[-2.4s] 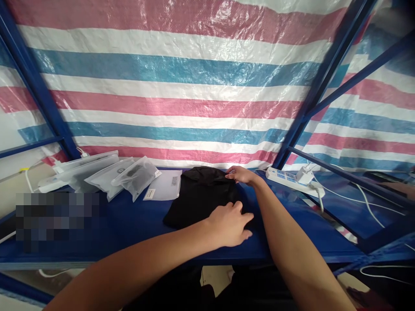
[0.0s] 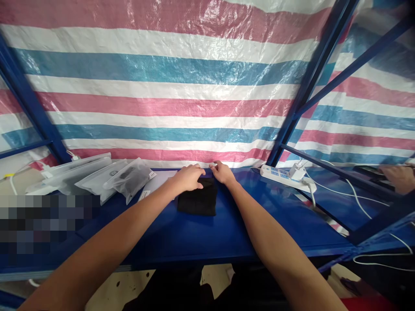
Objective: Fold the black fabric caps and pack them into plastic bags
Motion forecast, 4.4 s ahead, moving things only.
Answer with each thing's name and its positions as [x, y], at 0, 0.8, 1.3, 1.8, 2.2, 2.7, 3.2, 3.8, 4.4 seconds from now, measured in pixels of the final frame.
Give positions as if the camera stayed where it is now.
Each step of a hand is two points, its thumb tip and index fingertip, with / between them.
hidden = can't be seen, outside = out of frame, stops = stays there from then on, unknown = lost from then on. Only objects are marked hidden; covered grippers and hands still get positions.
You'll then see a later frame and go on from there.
black fabric cap: [198, 197] [196, 189] [198, 190] [194, 192] [195, 192] [196, 195] [196, 196] [196, 197] [198, 194]
left hand: [201, 186]/[205, 178] [209, 188]/[211, 178] [201, 180]/[205, 182] [193, 184]/[199, 176] [190, 184]/[195, 180] [190, 188]/[197, 186] [192, 189]/[194, 186] [193, 187]/[194, 189] [194, 194]/[196, 191]
right hand: [210, 165]/[212, 163] [202, 169]/[201, 172] [206, 181]/[204, 178] [207, 187]/[206, 180] [208, 182]/[200, 180] [203, 188]/[202, 186] [204, 188]/[201, 188] [201, 193]/[199, 186] [201, 190]/[202, 186]

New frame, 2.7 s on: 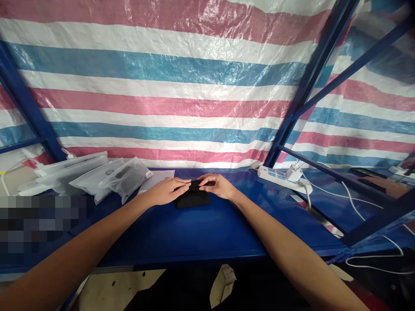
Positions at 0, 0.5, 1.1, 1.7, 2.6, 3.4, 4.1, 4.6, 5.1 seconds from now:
black fabric cap: [193, 195] [193, 197] [193, 197] [195, 194] [197, 193] [196, 184] [204, 171] [200, 173] [199, 170]
frosted plastic zip bag: [156, 181] [156, 181] [156, 181] [156, 181] [156, 181] [156, 181] [159, 187] [160, 186] [168, 169]
left hand: [187, 189]/[195, 186] [189, 189]/[192, 187] [190, 187]/[191, 189] [191, 194]/[193, 191] [193, 204]/[192, 193] [186, 188]/[190, 181] [170, 181]/[165, 178] [167, 184]/[170, 179] [167, 177]/[174, 176]
right hand: [200, 189]/[199, 187] [201, 188]/[198, 188] [198, 193]/[196, 186] [198, 191]/[199, 186] [200, 203]/[200, 191] [196, 195]/[190, 175] [203, 176]/[206, 169] [201, 180]/[202, 170] [201, 178]/[202, 167]

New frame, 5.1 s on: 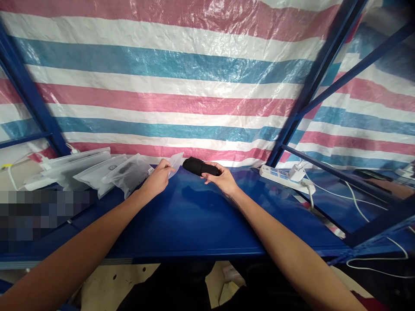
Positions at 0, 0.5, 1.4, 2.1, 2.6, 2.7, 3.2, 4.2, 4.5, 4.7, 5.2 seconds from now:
black fabric cap: [201, 168] [195, 170] [197, 173] [192, 176] [190, 177] [190, 177] [186, 178] [195, 173] [191, 182] [191, 180] [161, 172]
frosted plastic zip bag: [170, 165] [175, 164] [183, 169] [185, 176] [187, 178] [187, 178] [185, 177] [191, 176] [192, 178] [191, 179] [159, 170]
left hand: [169, 174]/[176, 173] [174, 176]/[182, 160] [182, 180]/[189, 161] [185, 184]/[188, 168] [187, 187]/[190, 171] [184, 185]/[189, 172] [184, 171]/[184, 169] [185, 175]/[187, 177] [187, 180]/[194, 181] [185, 176]/[190, 177] [147, 158]/[147, 160]
right hand: [203, 176]/[204, 165] [194, 180]/[196, 167] [190, 179]/[193, 169] [195, 185]/[197, 168] [191, 184]/[191, 173] [192, 184]/[192, 174] [192, 187]/[191, 168] [199, 175]/[196, 163] [190, 182]/[186, 179] [199, 174]/[197, 174] [217, 173]/[216, 169]

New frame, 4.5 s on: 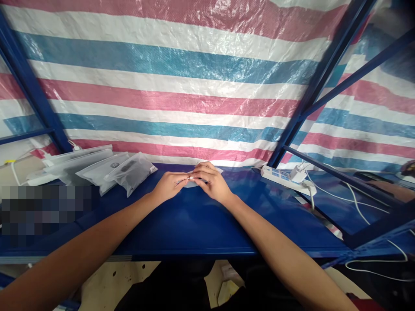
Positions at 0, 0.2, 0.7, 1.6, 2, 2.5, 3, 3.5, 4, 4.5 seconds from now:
black fabric cap: [193, 181] [193, 179] [163, 171] [154, 172] stops
frosted plastic zip bag: [195, 177] [193, 178] [162, 168] [154, 171] stops
left hand: [190, 179]/[196, 180] [187, 175]/[192, 176] [149, 156]/[149, 159] [141, 169]/[143, 164] [140, 170]/[144, 167] [142, 173]/[145, 170] [143, 178]/[146, 171] [144, 178]/[147, 172] [148, 175]/[152, 170] [143, 175]/[148, 172]
right hand: [192, 181]/[188, 178] [201, 174]/[199, 173] [218, 172]/[218, 169] [217, 174]/[215, 173] [210, 176]/[207, 175] [204, 179]/[202, 178] [202, 183]/[200, 182] [198, 186]/[195, 185] [197, 187]/[195, 185] [194, 186]/[192, 183]

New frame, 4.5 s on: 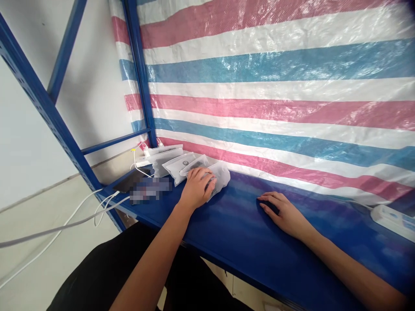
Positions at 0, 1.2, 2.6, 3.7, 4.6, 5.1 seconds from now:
black fabric cap: [219, 177] [219, 177] [245, 189] [245, 188] [250, 184] [263, 194]
frosted plastic zip bag: [219, 176] [219, 176] [246, 187] [246, 186] [250, 187] [257, 190]
left hand: [214, 180]/[217, 178] [201, 175]/[204, 172] [242, 181]/[246, 179] [231, 182]/[235, 178] [230, 179]/[230, 180] [258, 206]/[259, 202]
right hand: [261, 205]/[257, 199] [261, 203]/[255, 198] [267, 196]/[278, 175] [272, 196]/[271, 192] [279, 195]/[273, 190] [265, 203]/[263, 190]

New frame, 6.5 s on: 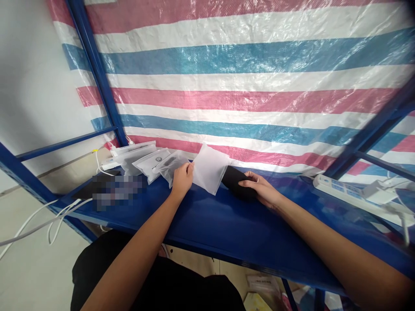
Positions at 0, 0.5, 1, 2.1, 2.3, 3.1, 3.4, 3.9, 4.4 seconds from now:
black fabric cap: [239, 182] [248, 172] [236, 190] [222, 221] [224, 221] [252, 210] [252, 210] [253, 199] [253, 199]
frosted plastic zip bag: [209, 168] [210, 180] [197, 181] stops
left hand: [193, 164]/[192, 174] [209, 178]/[211, 172] [207, 182]/[206, 178] [206, 180]/[210, 177] [211, 183]/[214, 179] [222, 193]/[224, 185] [219, 194]/[229, 185] [224, 191]/[226, 190] [226, 196]/[225, 184]
right hand: [240, 181]/[244, 178] [248, 173]/[253, 163] [240, 185]/[239, 187] [243, 189]/[234, 179] [246, 198]/[235, 184] [232, 195]/[226, 179] [229, 192]/[223, 177] [285, 168]/[288, 162] [245, 187]/[242, 168]

